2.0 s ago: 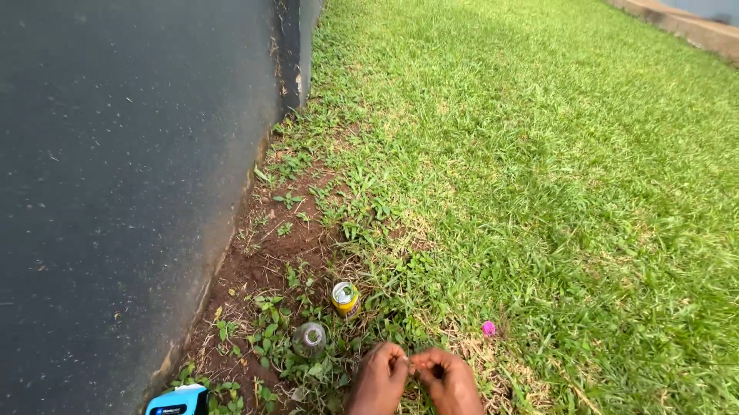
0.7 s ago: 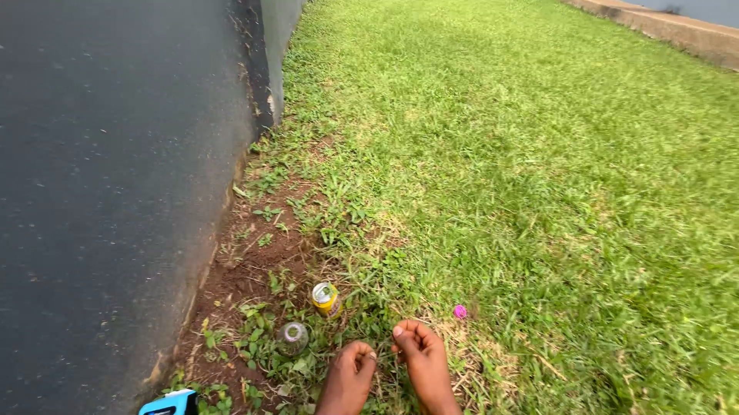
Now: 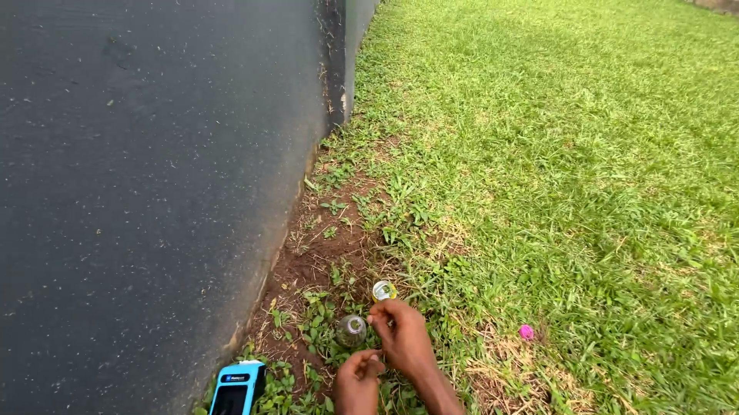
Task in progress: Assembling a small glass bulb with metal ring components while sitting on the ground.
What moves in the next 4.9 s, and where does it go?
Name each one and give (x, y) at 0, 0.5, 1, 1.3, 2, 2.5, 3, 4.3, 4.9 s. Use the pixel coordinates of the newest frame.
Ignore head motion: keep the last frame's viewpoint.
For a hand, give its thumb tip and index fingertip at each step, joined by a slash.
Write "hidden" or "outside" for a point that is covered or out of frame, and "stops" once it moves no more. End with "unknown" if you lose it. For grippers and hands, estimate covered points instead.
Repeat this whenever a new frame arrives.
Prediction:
small green leafy sprig: hidden hidden hidden hidden hidden hidden hidden (313, 250) (412, 270)
left hand: (375, 359)/(378, 354) (363, 351)/(367, 350) (374, 351)/(371, 358) (357, 340)/(367, 333) (310, 304)/(314, 300) (306, 300)/(302, 295) (297, 294)/(305, 294) (314, 249)/(314, 251) (404, 264)/(411, 266)
right hand: (372, 318)/(375, 317) (376, 332)/(371, 321) (404, 326)/(408, 337) (363, 350)/(355, 343) (374, 342)/(378, 330) (396, 334)/(397, 326) (395, 329)/(397, 320) (376, 298)/(376, 294) (462, 289)/(458, 281)

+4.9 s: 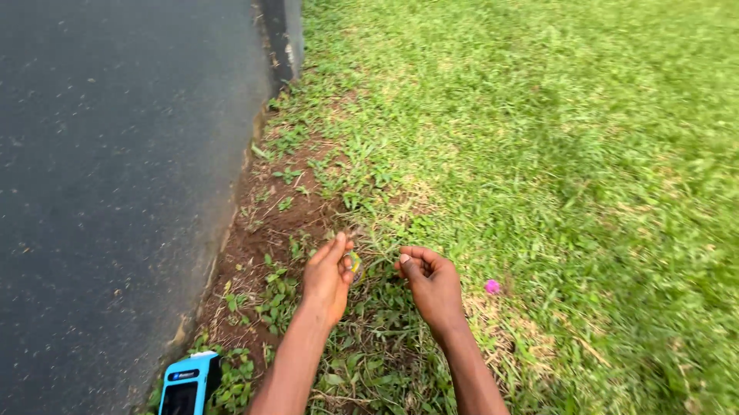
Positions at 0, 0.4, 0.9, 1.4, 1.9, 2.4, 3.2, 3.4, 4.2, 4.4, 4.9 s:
small green leafy sprig: (350, 244) (376, 289) (359, 296) (347, 306) (337, 308) (342, 328) (321, 339) (314, 341) (299, 327) (291, 326) (284, 323)
left hand: (340, 239)/(348, 240) (371, 287)/(376, 292) (353, 292)/(357, 298) (347, 302)/(346, 306) (341, 309)/(343, 320) (342, 323)/(342, 335) (325, 336)/(320, 341) (322, 343)/(315, 346) (300, 328)/(300, 332) (294, 327)/(296, 332) (286, 323)/(291, 328)
right hand: (403, 260)/(399, 252) (417, 280)/(407, 267) (379, 303)/(375, 297) (377, 306)/(377, 306) (360, 310)/(358, 307) (353, 335)/(351, 334) (345, 324)/(349, 322) (345, 317)/(348, 307) (320, 305)/(323, 305) (307, 296)/(310, 297) (302, 310)/(304, 305)

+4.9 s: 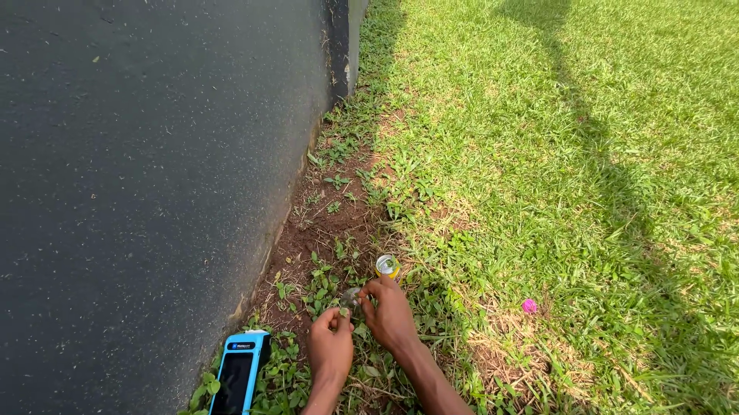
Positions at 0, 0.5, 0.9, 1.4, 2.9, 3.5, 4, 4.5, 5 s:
small green leafy sprig: (344, 311) (340, 311) (336, 309) (342, 300) (346, 297) stops
left hand: (347, 311)/(350, 317) (343, 310)/(346, 318) (338, 309)/(344, 319) (338, 300)/(351, 298) (340, 301)/(341, 294) (346, 301)/(346, 300) (343, 309)/(347, 303) (351, 314)/(346, 309) (346, 308)/(343, 299)
right hand: (363, 301)/(365, 296) (364, 292)/(365, 288) (364, 297)/(362, 294) (353, 313)/(354, 293) (356, 294)/(362, 292) (359, 297)/(361, 294) (358, 297)/(361, 291) (361, 300)/(357, 292) (358, 304)/(357, 299)

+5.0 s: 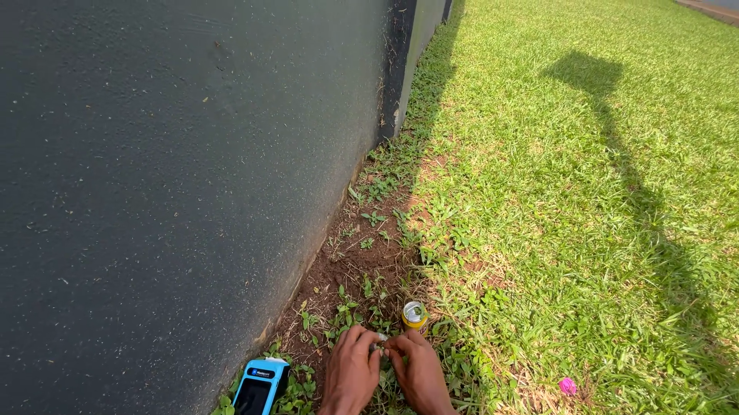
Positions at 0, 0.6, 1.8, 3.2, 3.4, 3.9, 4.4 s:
small green leafy sprig: (382, 339) (380, 340) (418, 345) (401, 384) (410, 381) stops
left hand: (377, 354)/(375, 344) (373, 347)/(368, 346) (412, 345)/(405, 361) (395, 388)/(395, 377) (402, 384)/(402, 377) (410, 389)/(406, 392) (407, 377)/(404, 381)
right hand: (390, 352)/(390, 347) (383, 351)/(385, 348) (434, 355)/(440, 344) (420, 378)/(419, 380) (420, 385)/(417, 385) (422, 374)/(418, 376) (421, 379)/(421, 374)

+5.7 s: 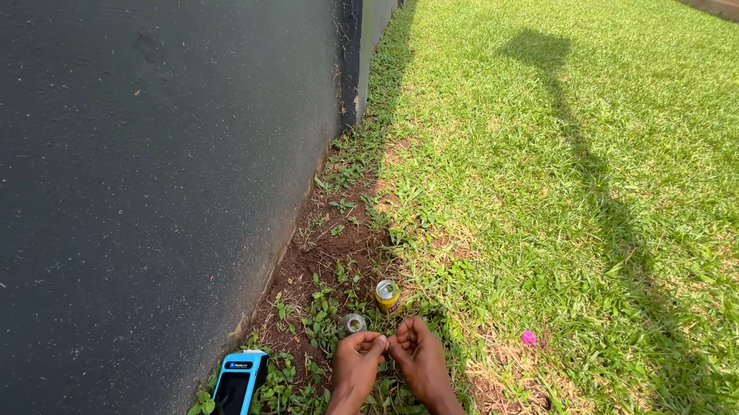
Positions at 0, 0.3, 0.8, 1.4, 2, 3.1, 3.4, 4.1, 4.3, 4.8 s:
small green leafy sprig: (387, 339) (384, 342) (380, 340) (381, 341) (379, 344) (343, 347) (353, 345) (371, 342) (362, 341) (356, 323)
left hand: (383, 339)/(383, 337) (379, 340)/(381, 340) (377, 343)/(377, 348) (380, 345)/(380, 349) (371, 342)/(368, 351) (338, 347)/(340, 351) (350, 346)/(351, 349) (365, 344)/(367, 343) (354, 339)/(358, 338) (338, 343)/(341, 344)
right hand: (387, 343)/(397, 335) (387, 347)/(393, 327) (388, 343)/(386, 337) (386, 336)/(387, 341) (390, 327)/(385, 334) (363, 334)/(362, 325) (358, 344)/(359, 338) (378, 339)/(376, 344) (373, 338)/(367, 341) (354, 349)/(355, 335)

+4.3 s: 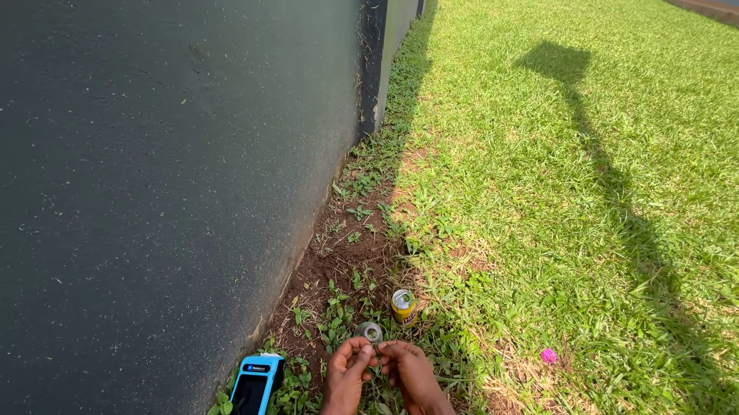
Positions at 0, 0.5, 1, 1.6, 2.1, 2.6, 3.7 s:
small green leafy sprig: (375, 350) (370, 332) hidden hidden hidden hidden hidden
left hand: (367, 348)/(371, 347) (351, 351)/(353, 352) (312, 385)/(313, 377) (301, 362)/(288, 362) (315, 366)/(306, 361) (338, 348)/(346, 347) (325, 318)/(340, 313)
right hand: (386, 347)/(380, 351) (367, 357)/(368, 344) (291, 360)/(295, 333) (301, 361)/(306, 334) (307, 360)/(311, 331) (339, 334)/(337, 324) (358, 326)/(358, 303)

